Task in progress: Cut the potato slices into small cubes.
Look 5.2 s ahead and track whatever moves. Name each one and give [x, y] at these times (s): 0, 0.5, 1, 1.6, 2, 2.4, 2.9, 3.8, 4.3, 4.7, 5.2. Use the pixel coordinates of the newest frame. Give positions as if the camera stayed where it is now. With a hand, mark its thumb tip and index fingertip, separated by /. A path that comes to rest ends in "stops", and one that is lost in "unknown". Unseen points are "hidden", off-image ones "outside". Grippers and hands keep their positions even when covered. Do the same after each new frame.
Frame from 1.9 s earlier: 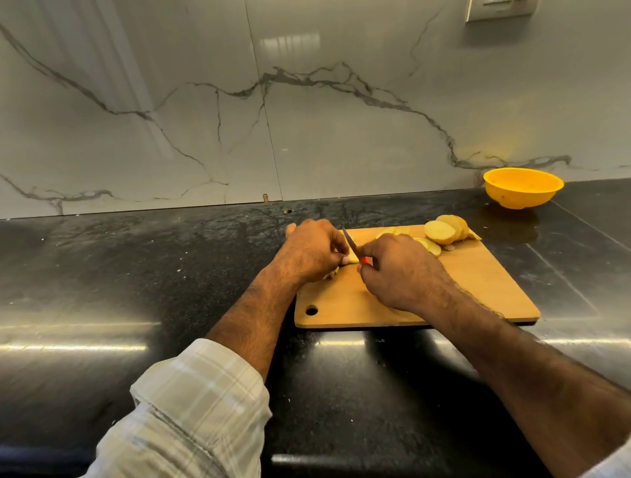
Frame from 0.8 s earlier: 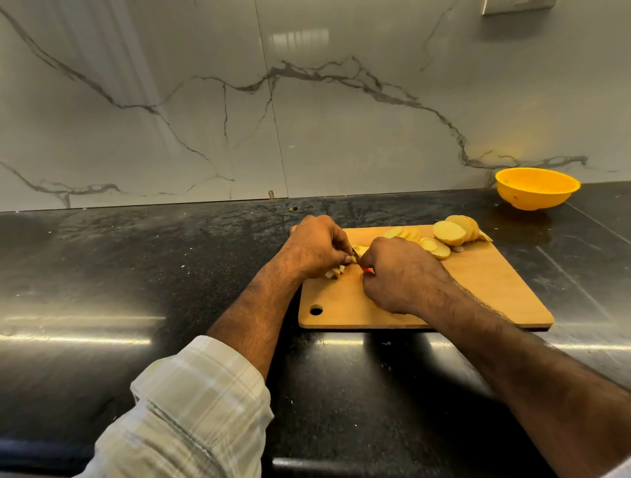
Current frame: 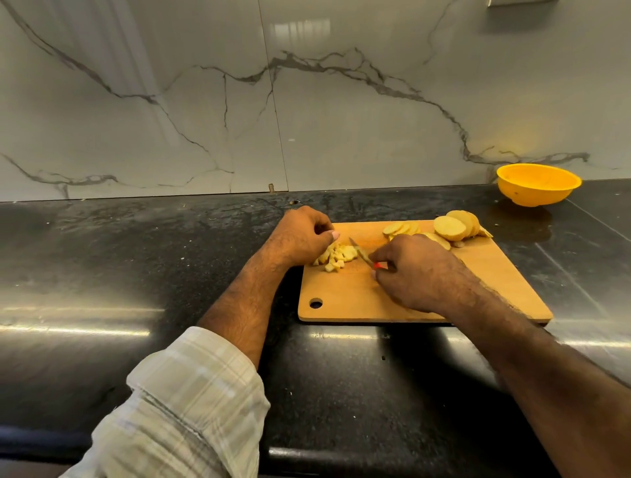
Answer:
small knife with red handle: [373, 263] [374, 260] [434, 220] [426, 226] [401, 248] [406, 260] [400, 265] [393, 262] [383, 263] stops
round potato slice: [392, 229] [392, 229] [392, 229] [385, 229] [361, 213] [367, 229] [370, 252] stops
left hand: [336, 231]/[333, 235] [328, 228]/[328, 231] [380, 238]/[387, 222] [385, 239]/[391, 221] [357, 223]/[355, 215] [361, 231]/[368, 224] [358, 253]/[368, 245] [371, 251]/[370, 246] [370, 252]/[372, 248] [370, 253]/[369, 249] [362, 254]/[364, 247]
right hand: [371, 266]/[368, 249] [374, 262]/[371, 247] [435, 223]/[438, 223] [425, 230]/[429, 226] [397, 251]/[405, 245] [406, 265]/[414, 255] [395, 273]/[399, 253] [390, 274]/[392, 253] [382, 275]/[382, 254] [381, 276]/[381, 260] [383, 272]/[380, 261]

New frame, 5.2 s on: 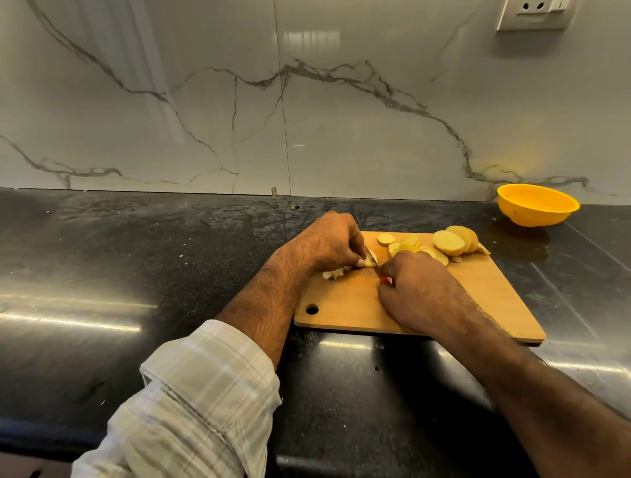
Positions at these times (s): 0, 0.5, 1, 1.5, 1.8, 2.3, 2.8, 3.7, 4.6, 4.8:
small knife with red handle: [382, 277] [374, 275] [374, 275] [373, 264] [371, 273] [381, 262] [392, 269] [378, 269] [382, 265] [379, 273]
right hand: [381, 282]/[378, 271] [371, 281]/[371, 264] [369, 279]/[370, 265] [369, 268]/[370, 260] [368, 275]/[370, 262] [380, 264]/[379, 256] [390, 275]/[392, 260] [378, 280]/[380, 263] [381, 270]/[380, 258] [376, 281]/[378, 265]

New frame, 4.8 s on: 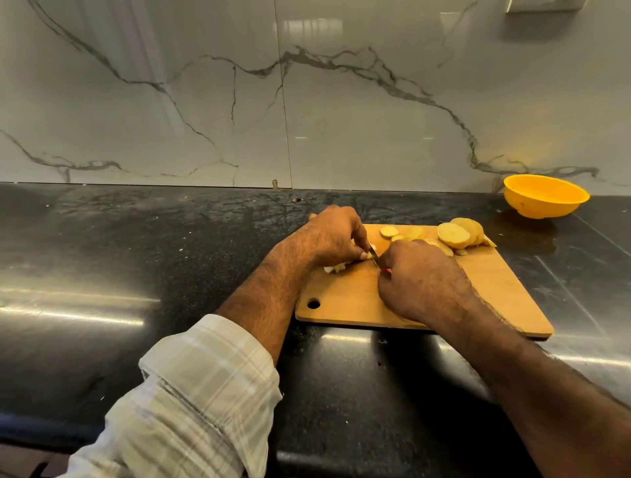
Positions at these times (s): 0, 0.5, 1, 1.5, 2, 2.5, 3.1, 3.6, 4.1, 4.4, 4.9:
small knife with red handle: [382, 266] [379, 261] [374, 259] [368, 261] [389, 265] [378, 261] [381, 261] [407, 246] [415, 241] [388, 280] [405, 272]
small round potato slice: [388, 232] [388, 232] [388, 232] [388, 232] [388, 232] [388, 232] [388, 232] [388, 232] [393, 226] [365, 206] [382, 239]
left hand: [368, 256]/[368, 254] [363, 255]/[364, 251] [358, 254]/[360, 251] [354, 255]/[359, 255] [344, 235]/[344, 231] [331, 218]/[326, 225] [341, 203]/[335, 228] [368, 226]/[365, 221] [386, 225]/[388, 224] [358, 202]/[356, 207] [375, 228]/[381, 218]
right hand: [379, 275]/[380, 258] [377, 268]/[377, 251] [374, 264]/[376, 256] [368, 268]/[369, 253] [388, 270]/[388, 256] [379, 263]/[377, 249] [377, 262]/[379, 248] [403, 245]/[410, 233] [406, 246]/[414, 236] [378, 286]/[381, 277] [404, 276]/[412, 265]

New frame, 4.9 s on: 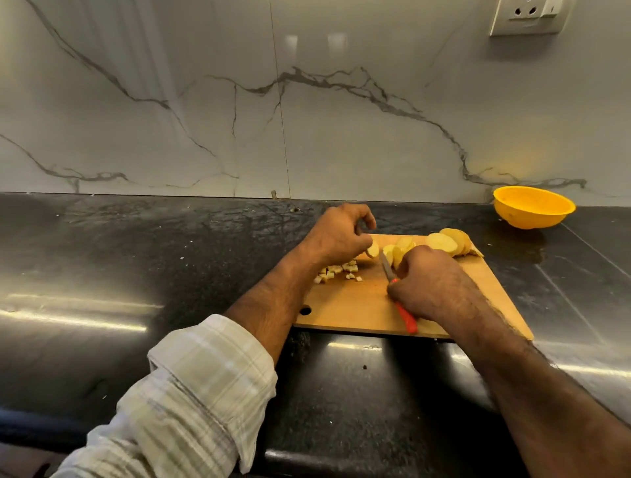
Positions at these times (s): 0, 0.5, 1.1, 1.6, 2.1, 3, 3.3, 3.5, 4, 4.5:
small knife with red handle: [393, 281] [390, 272] [382, 276] [377, 271] [375, 276] [373, 271] [369, 277] [369, 276] [367, 276] [384, 265]
small round potato slice: [372, 249] [370, 261] [370, 263] [372, 263] [368, 262] stops
left hand: [366, 238]/[372, 229] [366, 258]/[368, 252] [372, 260]/[374, 257] [368, 260]/[371, 256] [364, 261]/[367, 259] [358, 256]/[362, 256] [359, 257]/[361, 257] [356, 259]/[359, 259] [353, 259]/[357, 260] [362, 257]/[359, 255]
right hand: [391, 285]/[400, 274] [387, 284]/[401, 272] [379, 287]/[384, 266] [376, 289]/[378, 273] [372, 286]/[375, 271] [372, 276]/[374, 267] [365, 283]/[368, 271] [364, 281]/[368, 269] [363, 281]/[365, 268] [384, 268]/[384, 257]

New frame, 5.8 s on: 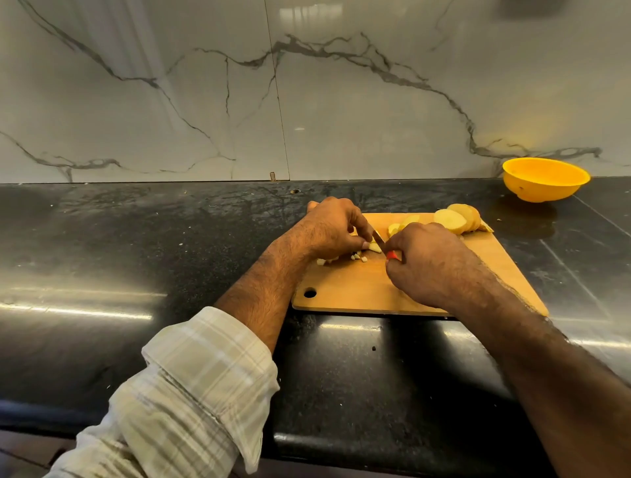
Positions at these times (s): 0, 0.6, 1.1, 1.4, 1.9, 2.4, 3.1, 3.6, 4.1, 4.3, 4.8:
small knife with red handle: [387, 252] [383, 250] [371, 254] [375, 250] [370, 254] [378, 250] [390, 245] [385, 250] [378, 253] [378, 258] [379, 251]
small round potato slice: [375, 246] [368, 243] [365, 241] [361, 242] hidden hidden hidden hidden hidden hidden hidden
left hand: [369, 243]/[369, 240] [366, 240]/[367, 235] [360, 246]/[360, 244] [347, 231]/[350, 232] [347, 232]/[353, 233] [341, 214]/[336, 221] [357, 221]/[357, 218] [367, 234]/[364, 235] [363, 234]/[361, 235] [362, 235]/[361, 236] [344, 216]/[336, 224]
right hand: [387, 261]/[385, 242] [381, 257]/[379, 242] [370, 264]/[372, 247] [373, 254]/[372, 238] [369, 256]/[369, 247] [377, 255]/[377, 239] [387, 252]/[388, 239] [384, 256]/[384, 239] [380, 259]/[378, 243] [375, 264]/[374, 247] [383, 252]/[381, 239]

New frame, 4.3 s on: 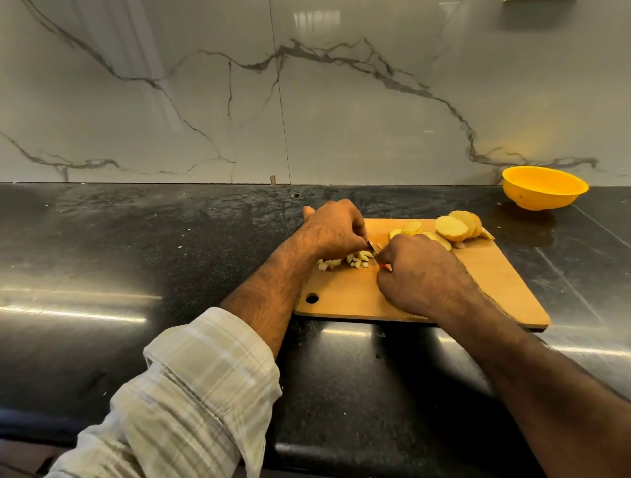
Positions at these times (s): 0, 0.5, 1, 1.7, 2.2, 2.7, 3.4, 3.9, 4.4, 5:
small knife with red handle: [381, 263] [382, 256] [373, 260] [434, 207] [424, 222] [408, 270] [404, 266] [397, 259] [393, 266] [392, 267]
small potato slice: hidden hidden [396, 236] [396, 236] [371, 232] [365, 226] [381, 251] stops
left hand: [364, 240]/[363, 241] [346, 220]/[338, 229] [343, 213]/[332, 228] [386, 225]/[377, 224] [375, 243]/[379, 227] [364, 232]/[371, 217] [380, 249]/[373, 247] [379, 244]/[374, 244] [372, 247]/[376, 246] [371, 245]/[378, 241]
right hand: [378, 269]/[377, 252] [386, 258]/[383, 244] [375, 261]/[372, 246] [437, 214]/[441, 208] [429, 227]/[427, 216] [410, 277]/[412, 257] [398, 273]/[402, 252] [397, 270]/[392, 248] [391, 275]/[390, 259] [390, 276]/[390, 257]

